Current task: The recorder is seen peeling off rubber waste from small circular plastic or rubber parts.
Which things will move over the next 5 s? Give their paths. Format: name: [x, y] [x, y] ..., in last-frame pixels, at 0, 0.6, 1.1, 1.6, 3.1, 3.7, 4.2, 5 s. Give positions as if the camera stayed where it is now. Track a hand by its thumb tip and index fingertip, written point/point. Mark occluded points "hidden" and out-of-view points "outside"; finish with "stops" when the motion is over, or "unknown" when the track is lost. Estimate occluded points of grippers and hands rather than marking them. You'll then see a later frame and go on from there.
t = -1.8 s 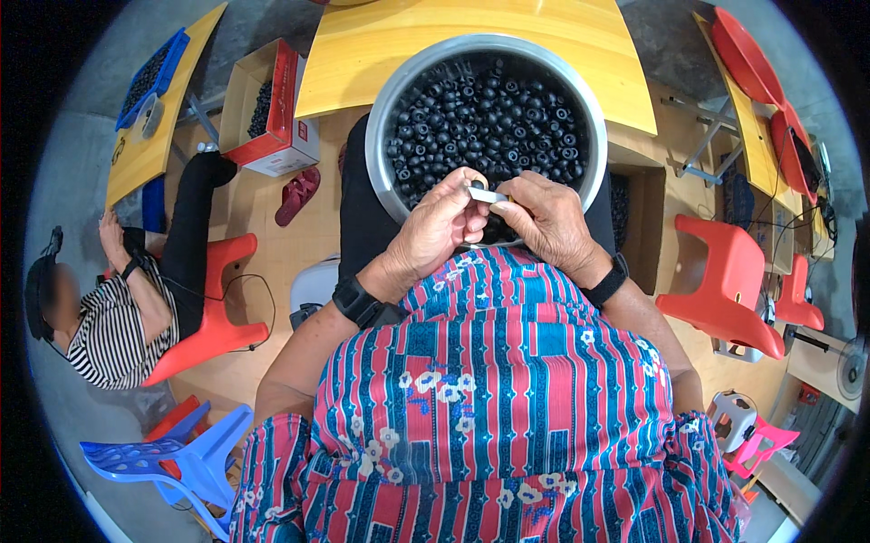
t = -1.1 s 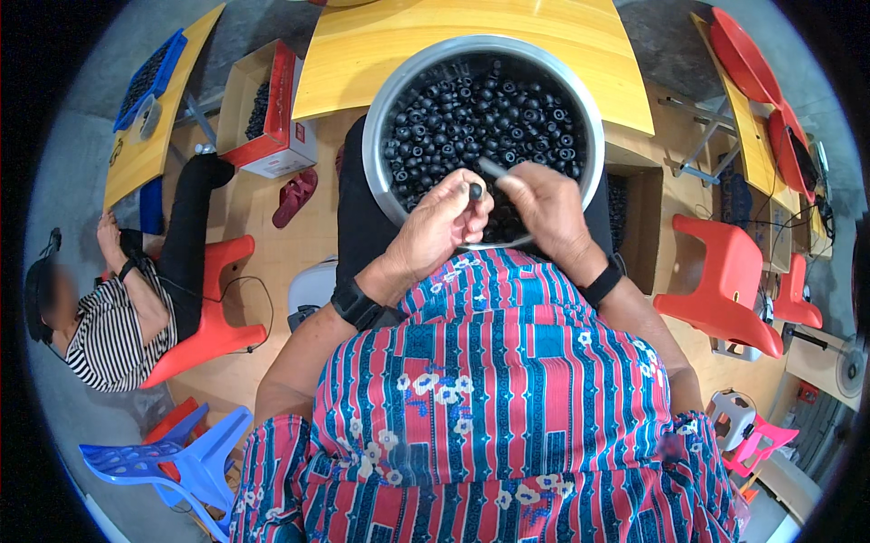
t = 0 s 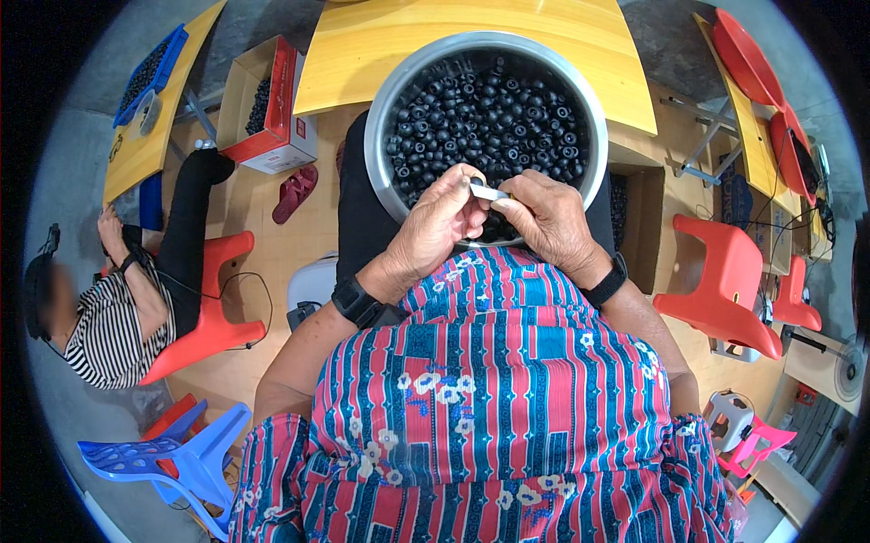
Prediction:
small yellow-handled knife: [500, 195] [523, 159] [514, 201] [501, 204] [533, 172] [519, 188] [520, 183] [511, 193]
small round black rubber part: [476, 183] [434, 162] [460, 180] [475, 190] hidden hidden hidden hidden
small round black rubber part: hidden hidden hidden hidden [460, 176] [493, 193] stops
left hand: [465, 178]/[484, 185] [420, 154]/[440, 160] [446, 173]/[466, 177] [463, 184]/[479, 180] [462, 184]/[461, 172] [477, 189]/[499, 184] [473, 188]/[496, 186] [478, 188]/[500, 193]
right hand: [496, 205]/[506, 198] [526, 170]/[527, 179] [495, 212]/[495, 175] [486, 216]/[475, 168] [515, 181]/[511, 155] [497, 204]/[493, 179] [496, 200]/[496, 180] [493, 209]/[490, 183]

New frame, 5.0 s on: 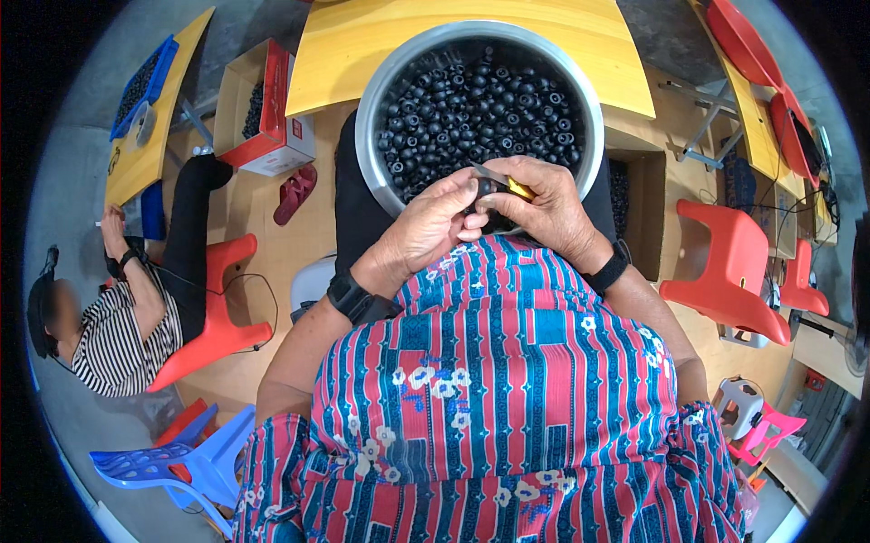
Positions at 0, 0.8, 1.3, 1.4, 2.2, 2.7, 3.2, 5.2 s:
small yellow-handled knife: [507, 183] [495, 192] [496, 189] [496, 188] [508, 156] [496, 190] stops
small round black rubber part: [484, 186] [470, 179] [471, 177] [471, 178] [474, 184] [468, 177] stops
left hand: [474, 179]/[496, 183] [457, 174]/[476, 184] [458, 175]/[479, 184] [458, 175]/[478, 183] [462, 174]/[481, 188] [455, 171]/[475, 182] stops
right hand: [489, 200]/[485, 174] [490, 202]/[502, 193] [490, 200]/[503, 191] [489, 201]/[502, 191] [508, 163]/[517, 170] [490, 201]/[503, 193] stops

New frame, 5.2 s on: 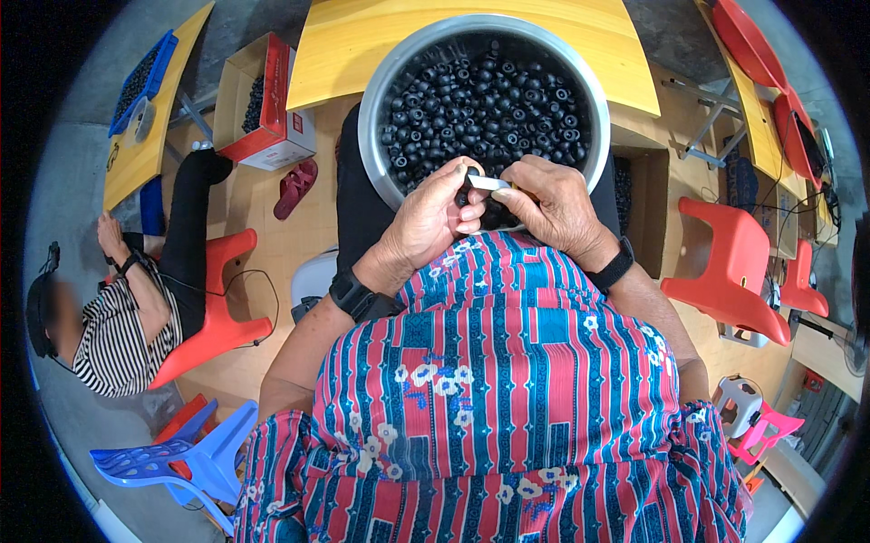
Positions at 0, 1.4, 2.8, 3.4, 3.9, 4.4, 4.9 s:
small yellow-handled knife: [503, 185] [511, 180] [550, 149] [546, 152] [528, 170] [520, 174] [506, 183]
left hand: [458, 166]/[479, 178] [478, 175]/[490, 176] [484, 222]/[495, 211] [488, 190]/[491, 182] [473, 167]/[486, 169] [481, 179]/[500, 175] [464, 167]/[481, 172]
right hand: [497, 196]/[512, 189] [498, 188]/[491, 165] [524, 158]/[527, 151] [523, 159]/[524, 153] [504, 186]/[501, 160] [500, 185]/[494, 165] [500, 194]/[506, 185]

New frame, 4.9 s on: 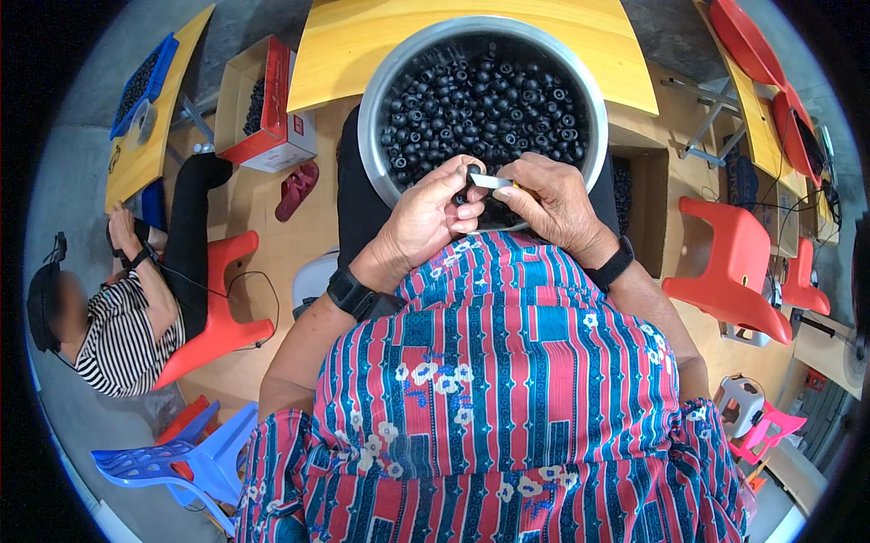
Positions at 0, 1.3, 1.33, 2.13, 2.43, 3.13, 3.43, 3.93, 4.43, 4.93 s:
small yellow-handled knife: [504, 183] [501, 181] [501, 181] [506, 155] [500, 179] [501, 182] [500, 166] [504, 183] [502, 187] [543, 142]
small round black rubber part: [473, 171] [475, 169] [475, 169] [476, 170] [475, 167] [476, 170] [477, 175] [477, 174] [472, 173] [440, 166]
small round black rubber part: [459, 198] [460, 196] [460, 196] [462, 198] [461, 196] [463, 197] [463, 199] [461, 198] [457, 196] [433, 182]
left hand: [463, 167]/[480, 172] [462, 167]/[482, 172] [462, 167]/[482, 172] [466, 168]/[480, 174] [465, 168]/[477, 170] [466, 168]/[480, 173] [467, 170]/[481, 176] [464, 169]/[486, 163] [460, 169]/[480, 165] [430, 150]/[453, 156]
right hand: [499, 194]/[505, 185] [496, 193]/[507, 181] [496, 192]/[506, 181] [511, 163]/[515, 169] [496, 187]/[505, 185] [495, 191]/[506, 186] [498, 183]/[508, 181] [486, 198]/[479, 155] [487, 200]/[475, 158] [524, 149]/[527, 122]

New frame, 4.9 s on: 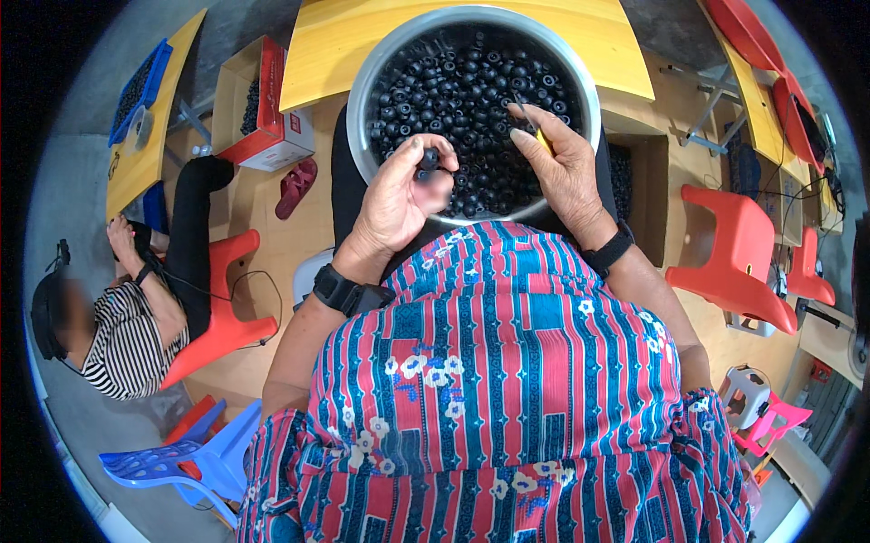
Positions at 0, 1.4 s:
small yellow-handled knife: [534, 130] [509, 160]
left hand: [418, 143]/[443, 148] [462, 173]/[473, 159]
right hand: [514, 138]/[518, 111] [490, 177]/[482, 151]

